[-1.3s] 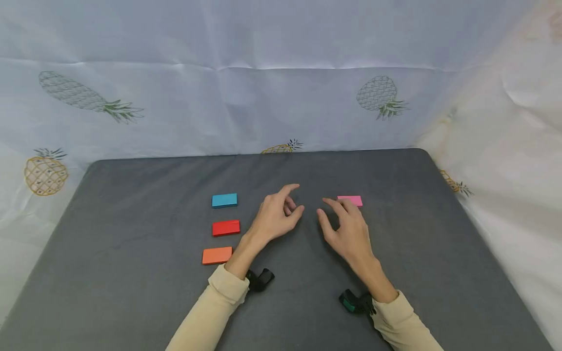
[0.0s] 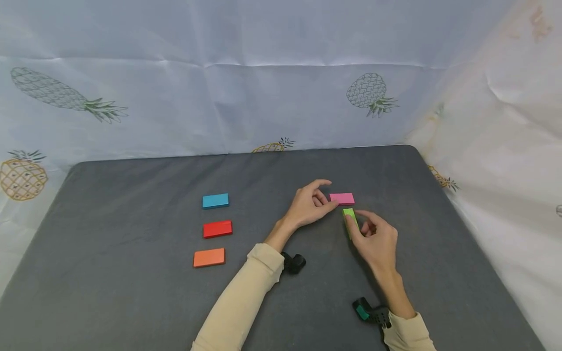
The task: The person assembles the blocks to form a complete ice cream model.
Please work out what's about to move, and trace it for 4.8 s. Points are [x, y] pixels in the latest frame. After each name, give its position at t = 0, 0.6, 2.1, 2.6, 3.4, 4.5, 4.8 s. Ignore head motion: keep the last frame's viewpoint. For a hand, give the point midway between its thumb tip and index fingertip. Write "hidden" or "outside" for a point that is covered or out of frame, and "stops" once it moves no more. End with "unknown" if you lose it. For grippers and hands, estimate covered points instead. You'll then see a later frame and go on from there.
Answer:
pink block: [342, 199] [342, 199] [342, 199] [340, 201] [328, 205] [302, 218] [299, 223]
lime green block: [350, 218] [350, 218] [352, 224] [349, 226] [336, 230] [313, 245] [306, 249]
left hand: [335, 193] [339, 198] [340, 199] [337, 201] [326, 206] [298, 222] [295, 227]
right hand: [352, 216] [353, 219] [350, 221] [348, 223] [334, 228] [308, 244] [302, 249]

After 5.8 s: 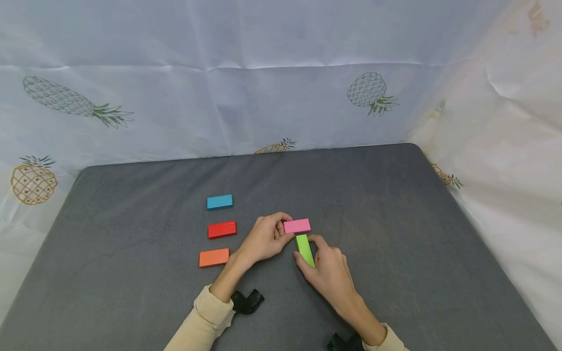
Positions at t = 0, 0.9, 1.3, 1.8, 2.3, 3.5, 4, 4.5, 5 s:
right hand: [300, 250] [298, 247] [298, 246] [298, 245] [298, 245] [297, 245] [303, 241] [308, 228] [306, 230]

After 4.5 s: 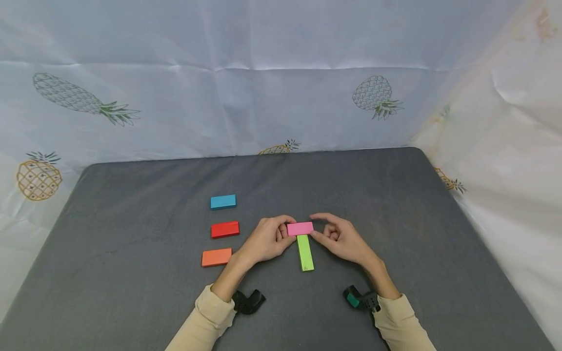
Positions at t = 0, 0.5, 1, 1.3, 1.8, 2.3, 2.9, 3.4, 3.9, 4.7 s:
left hand: [296, 235] [296, 234] [291, 237] [287, 248] [275, 269] [242, 281] [200, 273] [200, 265] [204, 262] [207, 263]

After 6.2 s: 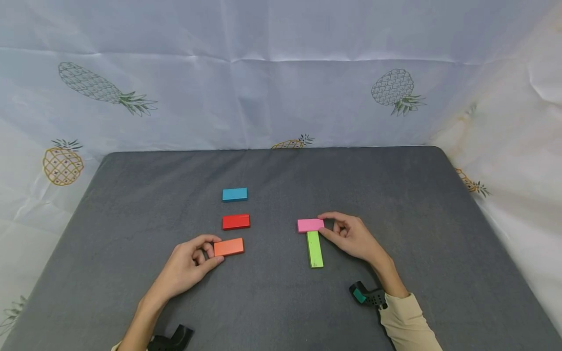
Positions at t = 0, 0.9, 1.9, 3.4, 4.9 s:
orange block: [228, 248] [248, 235] [267, 223] [296, 207] [304, 208]
left hand: [220, 256] [239, 243] [260, 231] [290, 212] [297, 210]

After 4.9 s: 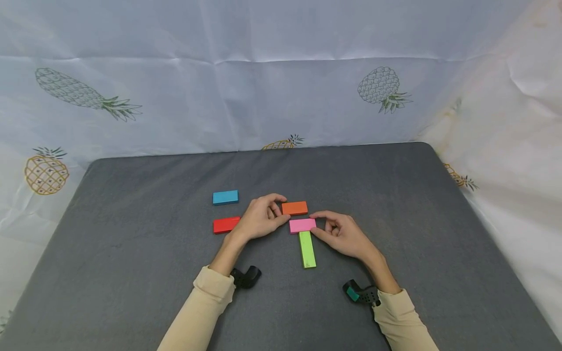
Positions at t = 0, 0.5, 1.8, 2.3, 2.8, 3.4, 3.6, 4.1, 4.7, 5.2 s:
right hand: [311, 227] [311, 226] [311, 210] stops

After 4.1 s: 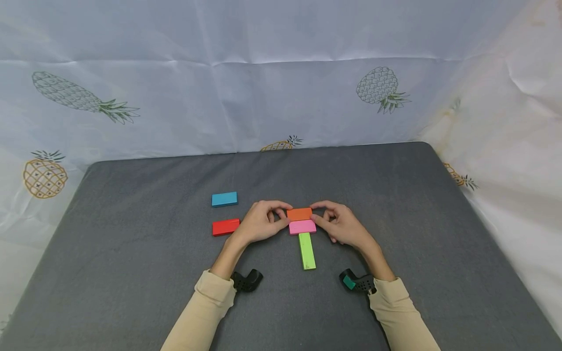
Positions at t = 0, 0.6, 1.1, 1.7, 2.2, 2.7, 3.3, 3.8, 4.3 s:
left hand: [290, 217] [290, 217] [287, 215] [276, 221] [256, 220] [233, 221] [214, 226] [213, 229] [214, 231]

